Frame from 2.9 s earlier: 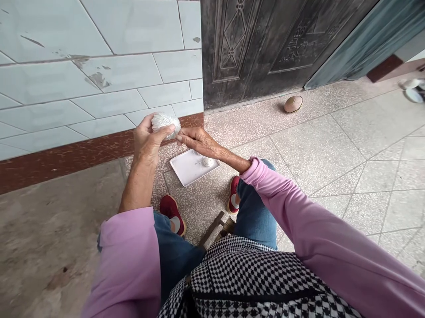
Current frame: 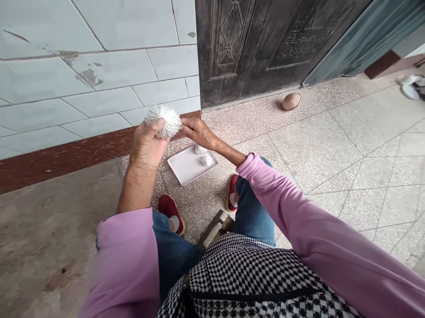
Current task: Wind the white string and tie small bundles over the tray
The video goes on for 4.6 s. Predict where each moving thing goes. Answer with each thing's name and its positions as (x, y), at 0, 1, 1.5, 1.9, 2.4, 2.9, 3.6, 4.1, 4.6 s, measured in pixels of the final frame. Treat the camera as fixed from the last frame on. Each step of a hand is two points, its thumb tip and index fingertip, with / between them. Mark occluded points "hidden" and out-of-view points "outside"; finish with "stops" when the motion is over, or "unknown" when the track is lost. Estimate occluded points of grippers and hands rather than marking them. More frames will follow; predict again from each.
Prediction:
large white string ball: (163, 121) (183, 140) (161, 121) (159, 124) (180, 135) (185, 135) (164, 121) (166, 126) (157, 125)
left hand: (167, 119)/(161, 112) (190, 144)/(183, 127) (164, 121)/(158, 114) (164, 120)/(147, 114) (182, 131)/(175, 124) (187, 135)/(182, 123) (172, 123)/(155, 111) (169, 124)/(163, 120) (164, 122)/(151, 119)
right hand: (168, 126)/(182, 133) (165, 113)/(191, 122) (169, 127)/(183, 136) (167, 144)/(177, 150) (164, 115)/(188, 128) (173, 108)/(192, 120) (161, 129)/(174, 133) (157, 132)/(183, 135) (163, 143)/(172, 150)

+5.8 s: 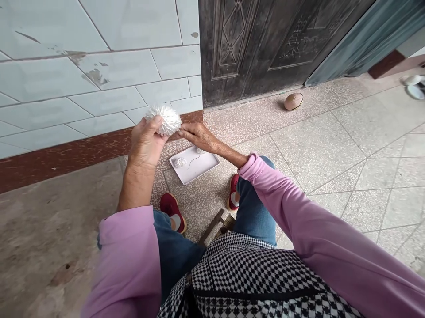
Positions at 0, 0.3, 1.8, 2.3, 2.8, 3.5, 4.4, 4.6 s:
large white string ball: (163, 120) (160, 125) hidden hidden (46, 159) (155, 117) (154, 125) (171, 133)
right hand: (173, 131)/(185, 139) (163, 140)/(176, 147) (205, 111)/(219, 118) (256, 101)/(257, 108) (244, 117)/(243, 118) unknown

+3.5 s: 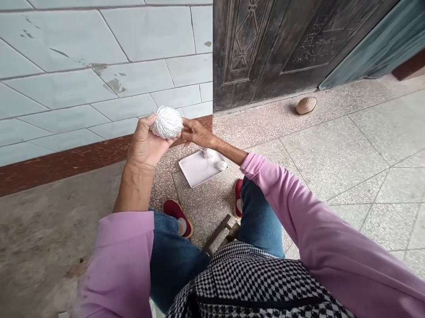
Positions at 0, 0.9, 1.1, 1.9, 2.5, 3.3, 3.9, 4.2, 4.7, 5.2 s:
large white string ball: (167, 123) (165, 129) (181, 138) (181, 134) (165, 130) (188, 146) (169, 130) (165, 135) (188, 150) (192, 150)
left hand: (159, 114)/(158, 115) (177, 126)/(160, 120) (183, 136)/(180, 127) (174, 131)/(178, 120) (171, 129)/(153, 123) (195, 146)/(186, 134) (166, 129)/(164, 125) (173, 132)/(155, 125) (192, 148)/(191, 142) (192, 147)/(191, 143)

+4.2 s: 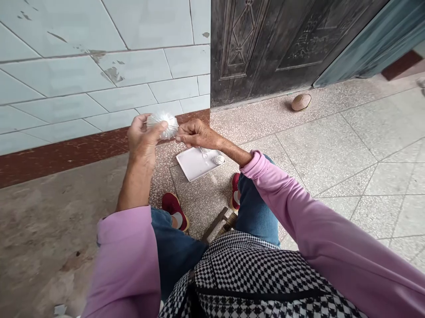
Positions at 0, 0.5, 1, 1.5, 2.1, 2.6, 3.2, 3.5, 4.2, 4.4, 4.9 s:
large white string ball: (163, 126) (186, 141) (190, 141) (169, 123) (171, 130) (187, 142) (170, 121) (175, 124) (170, 125) (160, 124) (181, 137)
left hand: (171, 123)/(152, 117) (191, 138)/(189, 133) (190, 137)/(189, 135) (167, 123)/(159, 117) (177, 131)/(160, 123) (189, 141)/(182, 133) (166, 120)/(167, 117) (173, 124)/(165, 116) (171, 125)/(162, 121) (167, 123)/(150, 120) (188, 137)/(178, 128)
right hand: (168, 138)/(182, 142) (174, 120)/(192, 124) (171, 119)/(191, 124) (176, 124)/(187, 129) (167, 126)/(183, 136) (169, 125)/(191, 127) (175, 129)/(178, 129) (171, 134)/(175, 126) (171, 130)/(184, 136) (173, 142)/(181, 149) (178, 109)/(190, 124)

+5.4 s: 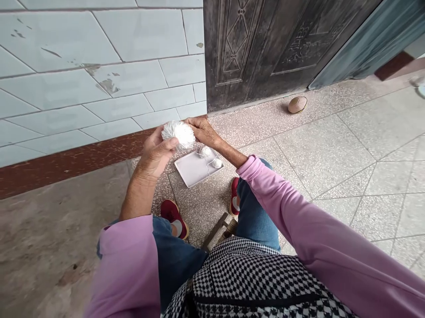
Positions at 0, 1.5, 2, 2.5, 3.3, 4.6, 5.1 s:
large white string ball: (178, 135) (170, 131) (162, 130) (183, 145) (175, 130) (165, 135) (172, 140)
left hand: (179, 139)/(172, 129) (172, 131)/(167, 127) (167, 127)/(153, 129) (186, 142)/(178, 137) (177, 133)/(163, 125) (169, 132)/(159, 130) (177, 139)/(169, 135)
right hand: (172, 125)/(183, 133) (175, 131)/(187, 136) (169, 147)/(176, 154) (170, 122)/(190, 132) (180, 138)/(184, 142) (180, 151)/(178, 151) (171, 130)/(182, 141)

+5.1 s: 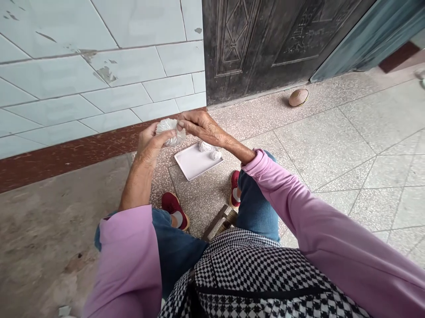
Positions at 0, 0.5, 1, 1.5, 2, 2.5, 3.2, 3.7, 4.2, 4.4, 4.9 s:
large white string ball: (171, 132) (181, 133) (161, 123) (176, 134) (168, 124) (159, 122) (183, 137) (182, 133) (166, 125) (160, 123) (164, 129)
left hand: (177, 130)/(168, 126) (181, 134)/(179, 128) (165, 118)/(155, 120) (182, 130)/(175, 127) (162, 122)/(162, 115) (163, 118)/(148, 114) (186, 139)/(183, 126) (184, 132)/(180, 122) (161, 116)/(159, 120) (154, 115)/(153, 119) (168, 122)/(152, 121)

